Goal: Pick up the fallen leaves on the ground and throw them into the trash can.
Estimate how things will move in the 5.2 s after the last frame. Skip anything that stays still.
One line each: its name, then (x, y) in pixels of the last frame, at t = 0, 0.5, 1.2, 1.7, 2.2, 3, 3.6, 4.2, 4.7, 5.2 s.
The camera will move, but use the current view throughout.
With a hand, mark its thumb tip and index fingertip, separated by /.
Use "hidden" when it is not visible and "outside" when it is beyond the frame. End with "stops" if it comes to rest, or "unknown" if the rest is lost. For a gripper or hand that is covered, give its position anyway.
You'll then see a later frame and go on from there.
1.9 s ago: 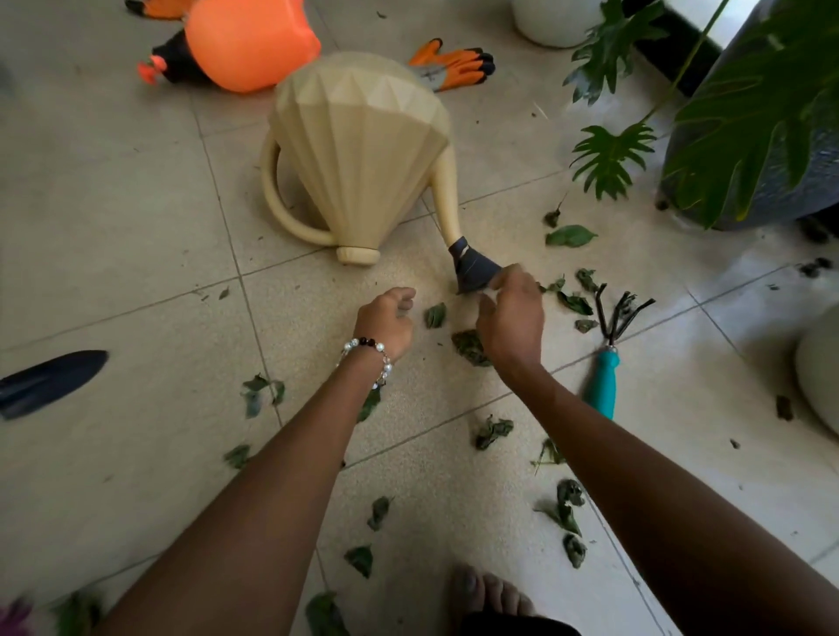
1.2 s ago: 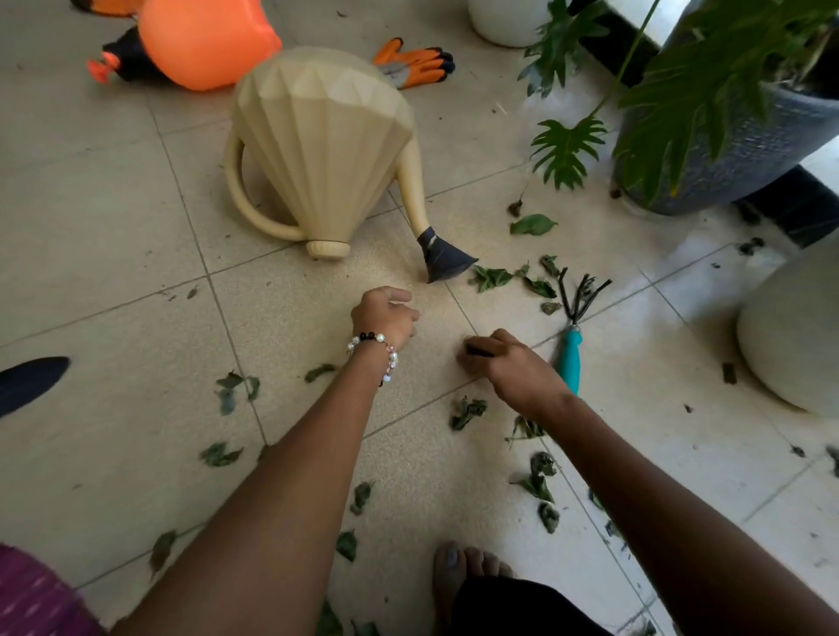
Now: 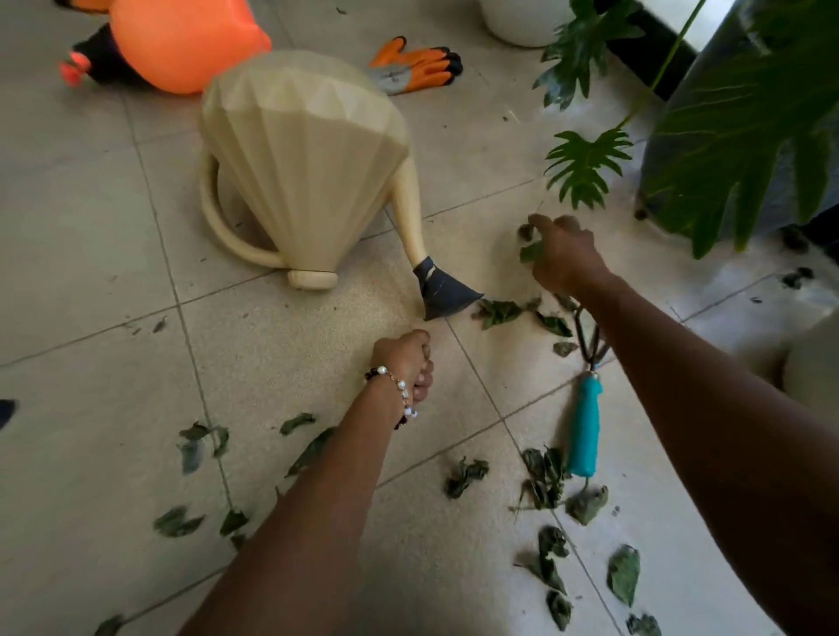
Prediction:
first bunch of dry green leaves: hidden hidden (434, 384) (447, 395) (459, 405) (465, 402) stops
flat green leaf: (532, 252) (513, 266) hidden hidden hidden hidden hidden hidden hidden hidden
left hand: (427, 340)/(425, 352) (426, 343)/(426, 350) (428, 344)/(447, 367) (452, 336)/(484, 365) (466, 359)/(466, 371) (470, 369)/(469, 371) (470, 369)/(470, 371) (470, 368)/(469, 371) (451, 354)/(463, 374) (456, 352)/(472, 378)
right hand: (536, 261)/(533, 215) (529, 271)/(515, 262) (500, 358)/(488, 343) (459, 402)/(443, 396) (626, 323)/(637, 295) (575, 278)/(555, 269) (548, 364)/(536, 313) (481, 376)/(486, 328) (526, 365)/(521, 339) (506, 383)/(480, 350)

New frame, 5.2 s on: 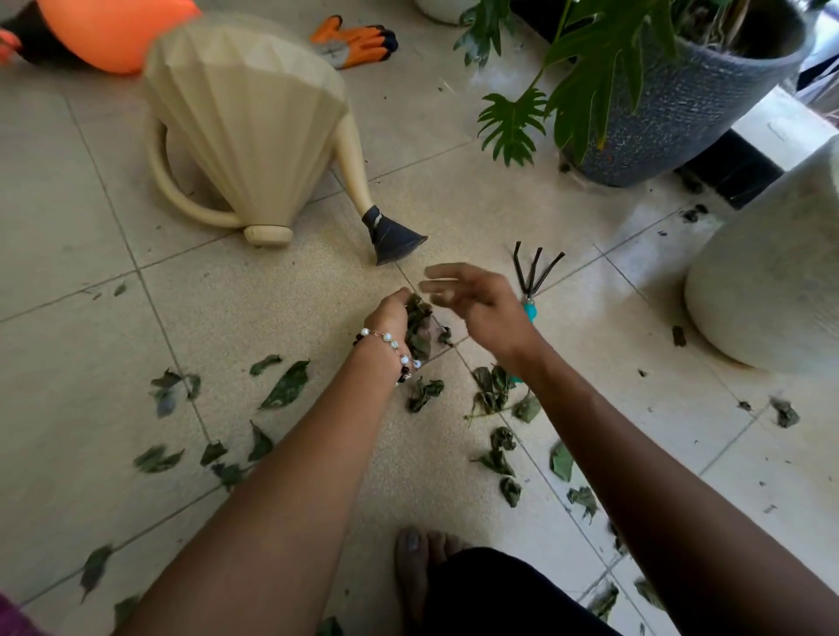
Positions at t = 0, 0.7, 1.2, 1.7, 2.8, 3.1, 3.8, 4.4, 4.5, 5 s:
first bunch of dry green leaves: (417, 328) (375, 351) (307, 353) (225, 355) (62, 463) (92, 449) (152, 421) (214, 393) (212, 394) (236, 380)
left hand: (408, 290)/(423, 309) (370, 318)/(375, 338) unknown
right hand: (450, 303)/(425, 276) (447, 388)/(423, 387) (366, 338)/(353, 335) (259, 323)/(248, 299) (164, 487)/(145, 471) (210, 436)/(197, 432) (272, 390)/(253, 377) (303, 452)/(265, 431) (310, 454)/(267, 437) (350, 340)/(342, 317)

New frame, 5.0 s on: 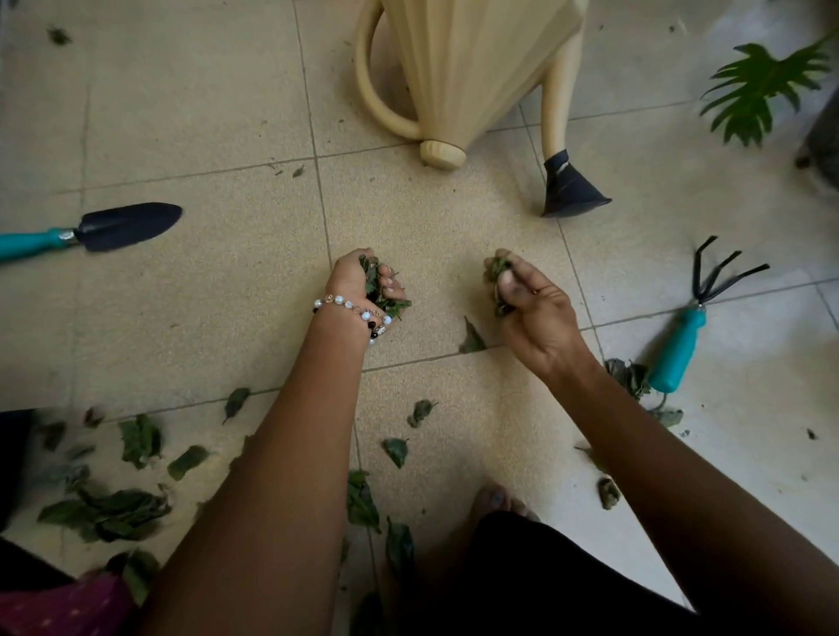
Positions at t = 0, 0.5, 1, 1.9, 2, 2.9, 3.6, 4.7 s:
first bunch of dry green leaves: (380, 288) (415, 309) (395, 299) hidden hidden hidden hidden hidden
left hand: (379, 256)/(378, 267) (401, 273)/(407, 285) (394, 257)/(395, 268) unknown
right hand: (499, 286)/(497, 260) (472, 345)/(454, 317) (550, 310)/(555, 277) unknown

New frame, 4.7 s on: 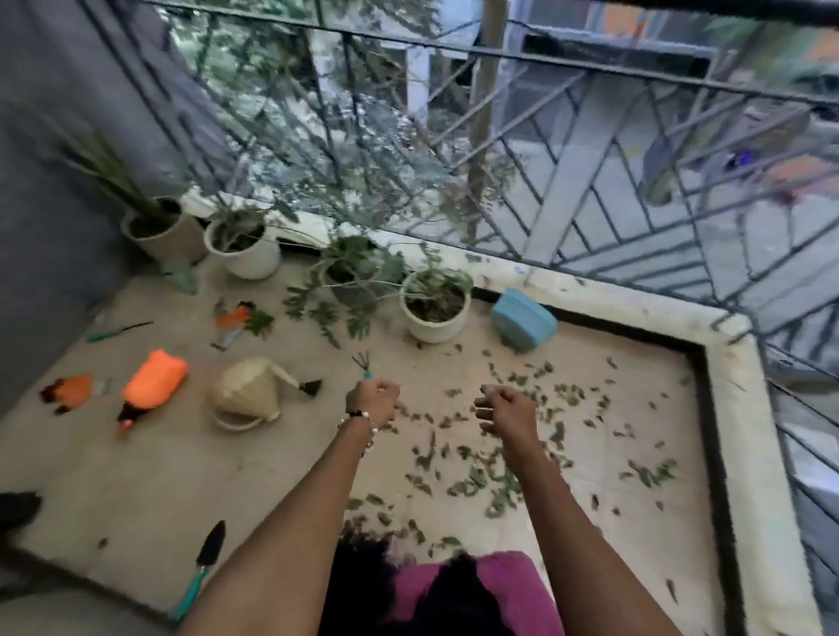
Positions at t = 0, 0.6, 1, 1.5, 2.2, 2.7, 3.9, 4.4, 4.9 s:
second bunch of dry green leaves: hidden hidden hidden (364, 373) (373, 403) (383, 403) (379, 405) (381, 413) (386, 395)
left hand: (395, 386)/(399, 397) (273, 315)/(278, 322) (296, 303)/(292, 308) (348, 367)/(345, 369) (381, 368)/(383, 370) (389, 385)/(386, 393) (389, 396)/(386, 403) (393, 404)/(399, 411) (394, 388)/(392, 392)
right hand: (487, 390)/(479, 396) (378, 311)/(371, 317) (361, 318)/(356, 319) (373, 400)/(375, 402) (370, 400)/(383, 395) (386, 407)/(388, 401) (392, 425)/(393, 424) (378, 406)/(386, 397) (394, 424)/(390, 432)

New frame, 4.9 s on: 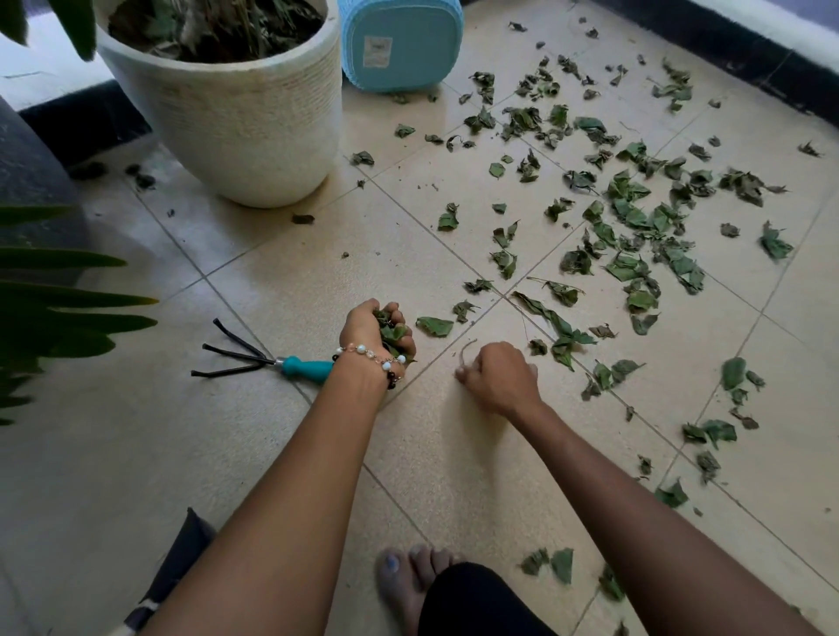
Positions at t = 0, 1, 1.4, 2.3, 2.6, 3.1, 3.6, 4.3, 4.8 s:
second bunch of dry green leaves: (391, 332) (384, 331) (445, 356) (558, 493) (514, 472) (606, 549) outside (679, 626) (641, 606)
green leaf with stem: (434, 327) (427, 365) (503, 336) hidden hidden hidden hidden hidden hidden
left hand: (380, 306)/(397, 309) (370, 306)/(386, 308) (432, 322)/(456, 332) (552, 444)/(566, 454) (518, 420)/(524, 440) (629, 480)/(622, 505) (701, 578)/(699, 595) (676, 554)/(679, 572) (671, 521)/(670, 556)
right hand: (456, 363)/(478, 378) (440, 363)/(430, 351) (502, 360)/(507, 336) (595, 500)/(605, 488) (526, 557)/(543, 532) (659, 560)/(670, 552) outside outside (668, 613)/(669, 557)

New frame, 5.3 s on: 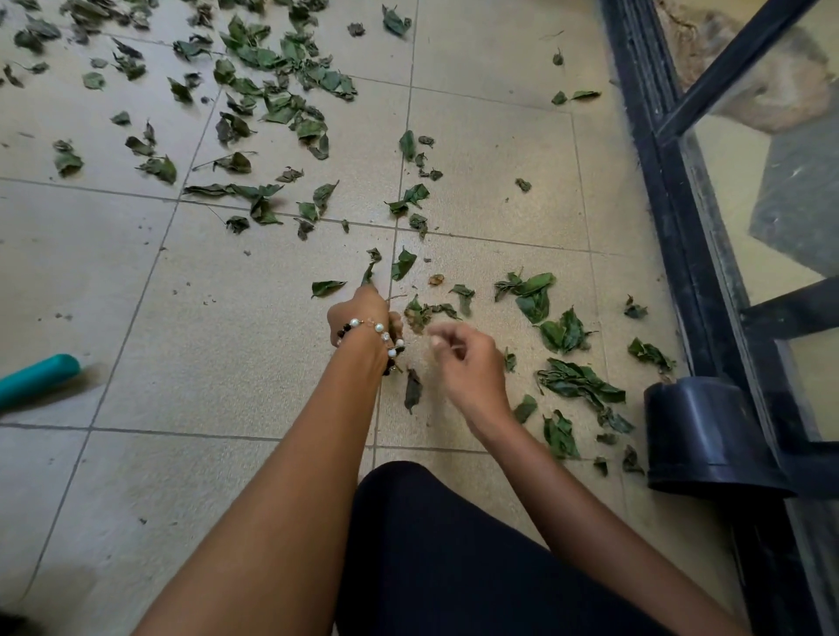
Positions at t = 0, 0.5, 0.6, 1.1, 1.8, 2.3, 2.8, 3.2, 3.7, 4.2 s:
second bunch of dry green leaves: (393, 346) (451, 346) (464, 349) (488, 358) (501, 351) (501, 335) (539, 360) (543, 354) (522, 362) (524, 350)
left hand: (371, 296)/(386, 307) (459, 285)/(461, 325) (489, 288)/(479, 335) (504, 302)/(498, 336) (515, 297)/(510, 328) (512, 288)/(509, 315) (554, 313)/(552, 339) (550, 313)/(566, 335) (530, 314)/(521, 329) (530, 309)/(511, 324)
right hand: (432, 337)/(430, 319) (473, 334)/(473, 331) (483, 331)/(480, 327) (569, 393)/(594, 378) (514, 400)/(552, 371) (533, 401)/(553, 366) (576, 428)/(558, 416) (595, 348)/(595, 326) (559, 379)/(543, 315) (610, 412)/(624, 348)

